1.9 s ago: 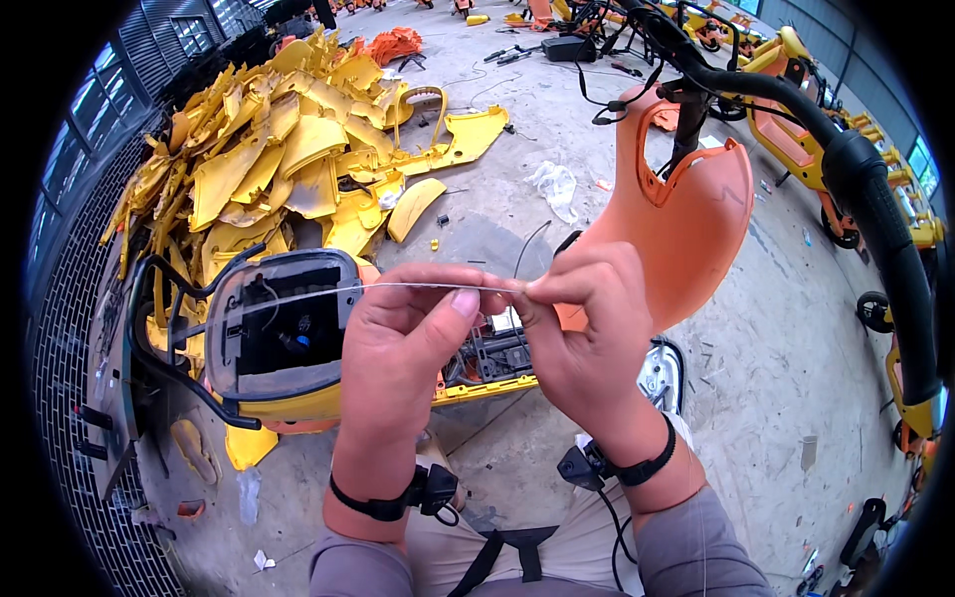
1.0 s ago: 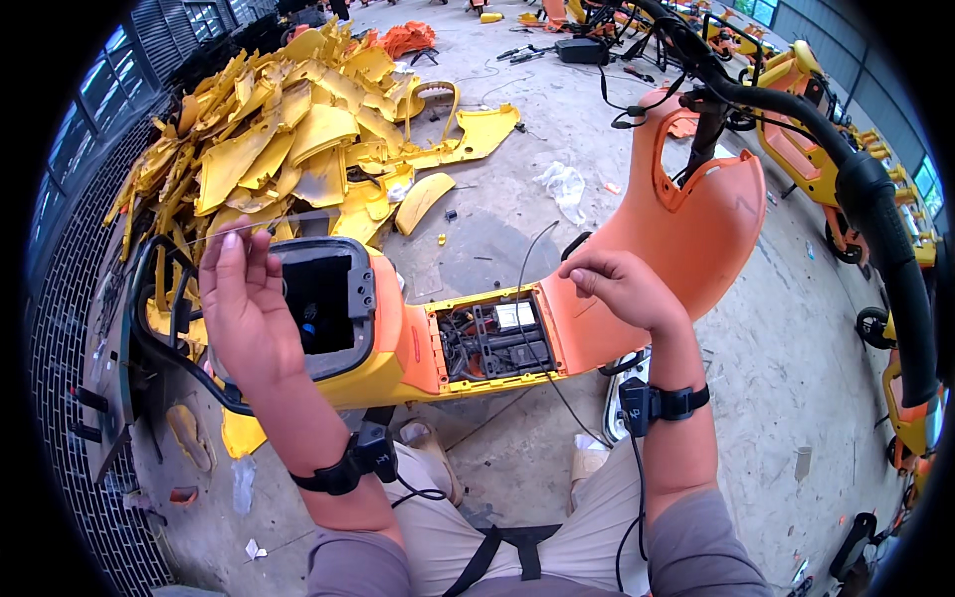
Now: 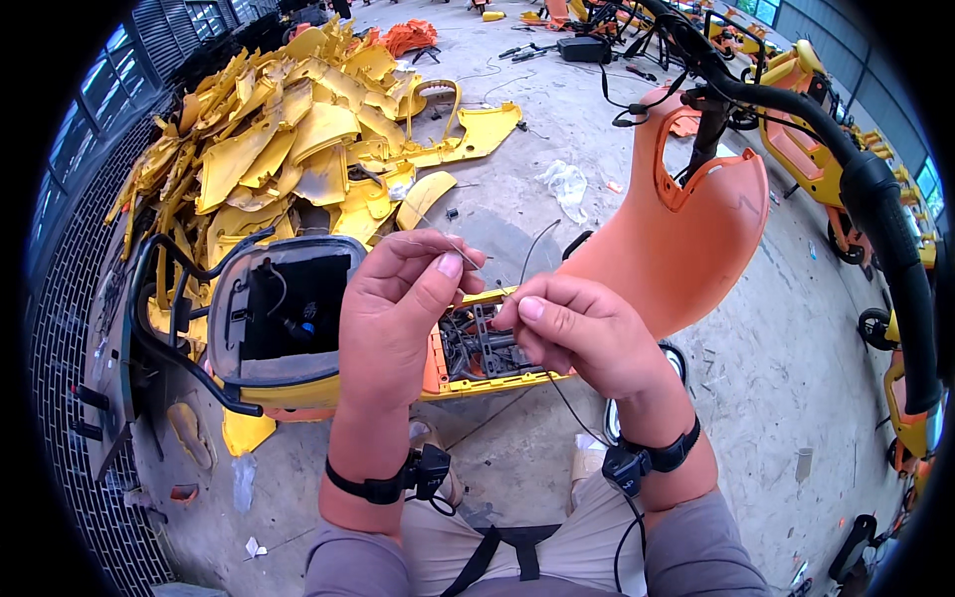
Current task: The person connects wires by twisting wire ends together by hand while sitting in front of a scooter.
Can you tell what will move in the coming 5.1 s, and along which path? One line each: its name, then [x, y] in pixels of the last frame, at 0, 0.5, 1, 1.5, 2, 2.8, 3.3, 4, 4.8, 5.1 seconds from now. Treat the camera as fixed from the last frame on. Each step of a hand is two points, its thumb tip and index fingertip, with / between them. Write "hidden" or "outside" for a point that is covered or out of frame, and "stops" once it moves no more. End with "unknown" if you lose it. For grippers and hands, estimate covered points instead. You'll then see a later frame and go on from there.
thin silver steel wire: [467, 258] [484, 266] [464, 276] [462, 267] [453, 261] [555, 285] [559, 285] [559, 299] [531, 357] [534, 353]
left hand: [451, 260]/[453, 243] [448, 260]/[462, 253] [417, 239]/[436, 254] [438, 242]/[439, 228] [433, 245]/[434, 233] [541, 290]/[540, 283] [545, 312]/[536, 285] [529, 316]/[526, 306] [522, 370]/[523, 361] [526, 371]/[531, 361]
right hand: [528, 304]/[500, 319] [528, 285]/[516, 288] [507, 306]/[503, 303] [518, 298]/[519, 291] [524, 289]/[532, 281] [573, 269]/[549, 265] [581, 256]/[575, 265] [587, 267]/[587, 289] [542, 334]/[539, 340] [544, 327]/[539, 332]

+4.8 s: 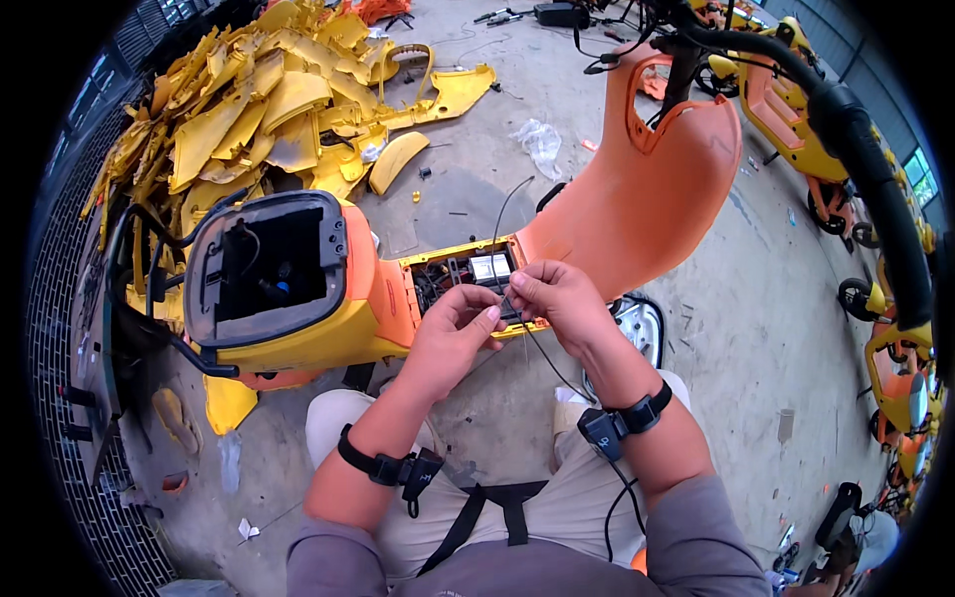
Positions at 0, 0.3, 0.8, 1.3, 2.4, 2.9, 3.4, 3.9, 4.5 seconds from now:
thin silver steel wire: [506, 298] [509, 296] [499, 294] [506, 315] [501, 301] [499, 295] [501, 282] [523, 280] hidden
left hand: [497, 311]/[498, 303] [501, 314]/[506, 305] [482, 304]/[492, 294] [500, 324]/[503, 310] [482, 308]/[487, 286] [489, 316]/[501, 297] [482, 306]/[486, 289] [496, 324]/[485, 296] unknown
right hand: [516, 276]/[513, 282] [518, 270]/[513, 275] [515, 275]/[499, 264] [510, 283]/[502, 273] [510, 277]/[498, 287] [512, 281]/[497, 269] [520, 270]/[509, 273] [550, 281]/[559, 281] unknown

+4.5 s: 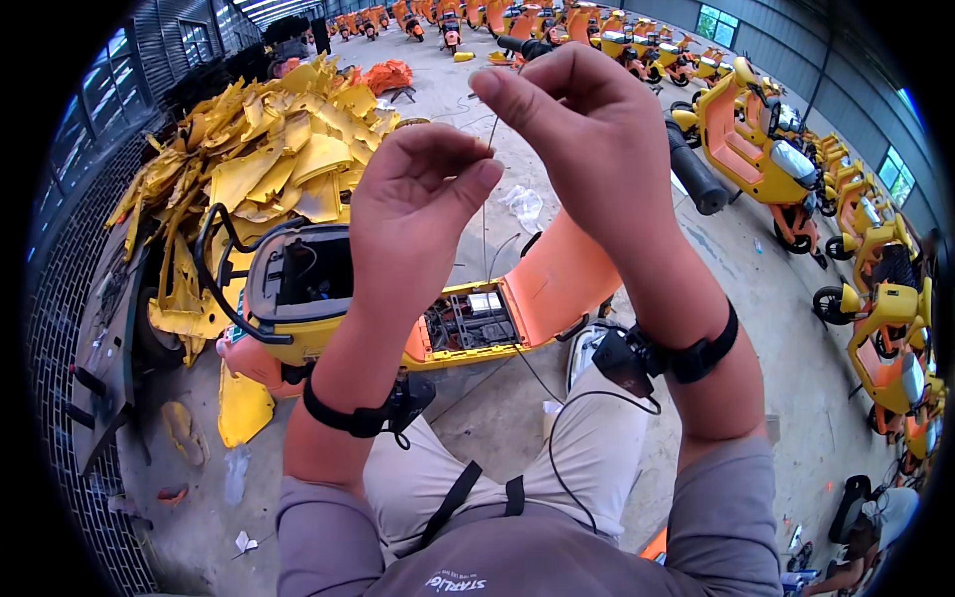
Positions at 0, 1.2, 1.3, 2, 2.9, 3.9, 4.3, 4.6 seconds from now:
thin silver steel wire: [491, 140] [496, 136] [495, 136] [492, 133] [496, 134] [489, 138] [451, 162] [417, 160]
left hand: [487, 176]/[462, 141] [494, 159]/[467, 127] [492, 157]/[464, 125] [486, 155]/[480, 143] [494, 151]/[485, 140] [494, 149]/[485, 142] [417, 119]/[405, 107] [390, 146]/[382, 137]
right hand: [485, 94]/[515, 105] [490, 104]/[512, 112] [488, 102]/[511, 111] [488, 94]/[501, 114] [489, 114]/[497, 119] [483, 118]/[488, 127] [467, 189]/[450, 194] [475, 188]/[481, 184]

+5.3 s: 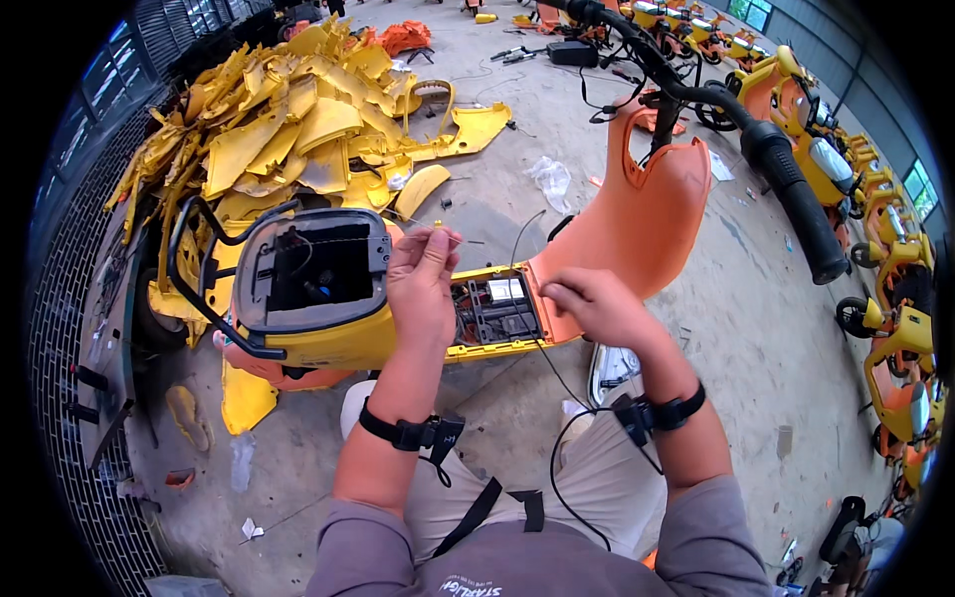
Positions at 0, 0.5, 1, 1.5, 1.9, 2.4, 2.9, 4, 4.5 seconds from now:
thin silver steel wire: [452, 240] [450, 253] [494, 292] [489, 290] [479, 275] [467, 278] [509, 303] [459, 279] [457, 301]
left hand: [437, 237]/[430, 232] [430, 251]/[426, 247] [479, 281]/[476, 274] [480, 279]/[476, 270] [385, 259]/[383, 244] [445, 273]/[445, 266] [493, 287]/[491, 279] [421, 262]/[421, 254] [435, 282]/[434, 269]
right hand: [555, 291]/[555, 293] [670, 286]/[667, 271] [510, 304]/[500, 311] [514, 312]/[506, 325] [564, 299]/[562, 299] [601, 311]/[599, 308] [526, 312]/[511, 327] [499, 309]/[497, 295] [478, 325]/[469, 335]

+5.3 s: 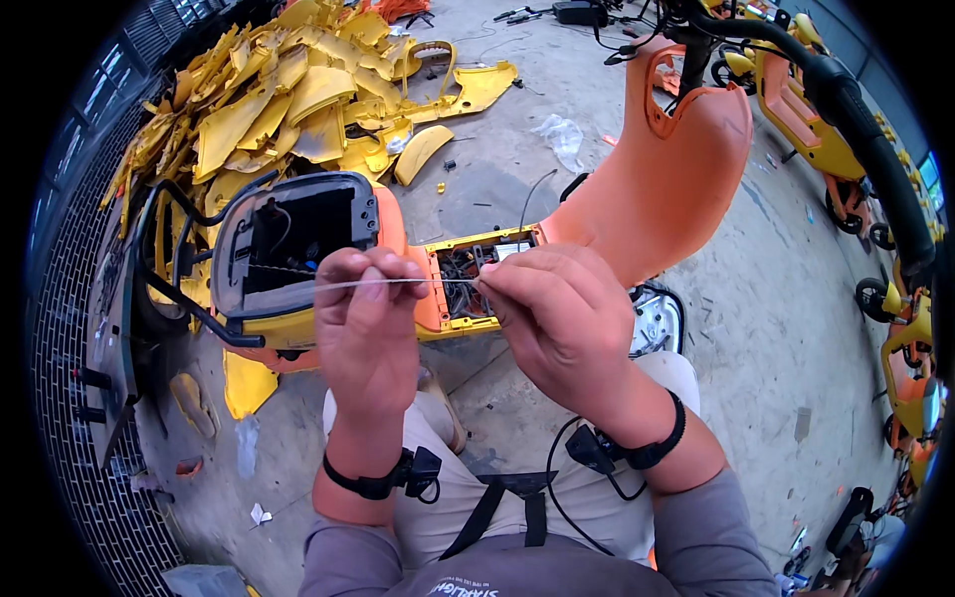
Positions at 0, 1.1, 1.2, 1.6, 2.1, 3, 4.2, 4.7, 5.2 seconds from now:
thin silver steel wire: [445, 281] [467, 270] [470, 270] [467, 265] [507, 276] [509, 267] [498, 274] [496, 271] [527, 269]
left hand: [372, 290]/[361, 264] [446, 257]/[440, 243] [450, 255]/[446, 245] [447, 249]/[444, 242] [504, 286]/[502, 280] [494, 282]/[503, 267] [497, 286]/[498, 266] [502, 286]/[497, 263] [509, 301]/[513, 290]
right hand: [496, 285]/[500, 275] [483, 288]/[475, 294] [486, 287]/[488, 283] [487, 283]/[489, 274] [511, 252]/[496, 255] [515, 248]/[502, 235] [505, 262]/[515, 227] [498, 268]/[494, 254] [537, 229]/[524, 230]

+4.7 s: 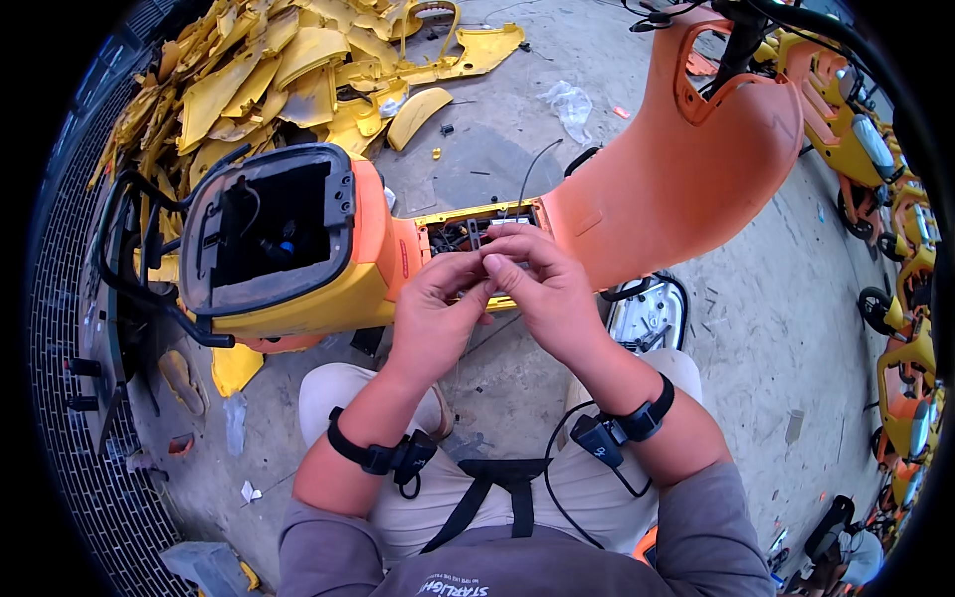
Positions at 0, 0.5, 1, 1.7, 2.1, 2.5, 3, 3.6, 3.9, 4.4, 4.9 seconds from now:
thin silver steel wire: [489, 266] [526, 266] [523, 272] [521, 266] [515, 252] [508, 260] [535, 270] [525, 273] [522, 267] [512, 265] [499, 257]
left hand: [495, 284]/[491, 255] [503, 302]/[508, 286] [507, 306]/[517, 300] [500, 292]/[508, 284] [491, 282]/[499, 275] [482, 275]/[490, 266] [517, 319]/[528, 297] [512, 306]/[522, 278] [512, 304]/[522, 273] [502, 294]/[506, 262] [487, 280]/[482, 252]
right hand: [491, 264]/[488, 245] [541, 220]/[526, 220] [526, 234]/[512, 224] [540, 221]/[510, 239] [550, 215]/[514, 210] [544, 219]/[516, 234] [522, 233]/[517, 222] [518, 243]/[510, 232] [525, 243]/[514, 233] [521, 244]/[531, 214] [524, 235]/[514, 234]

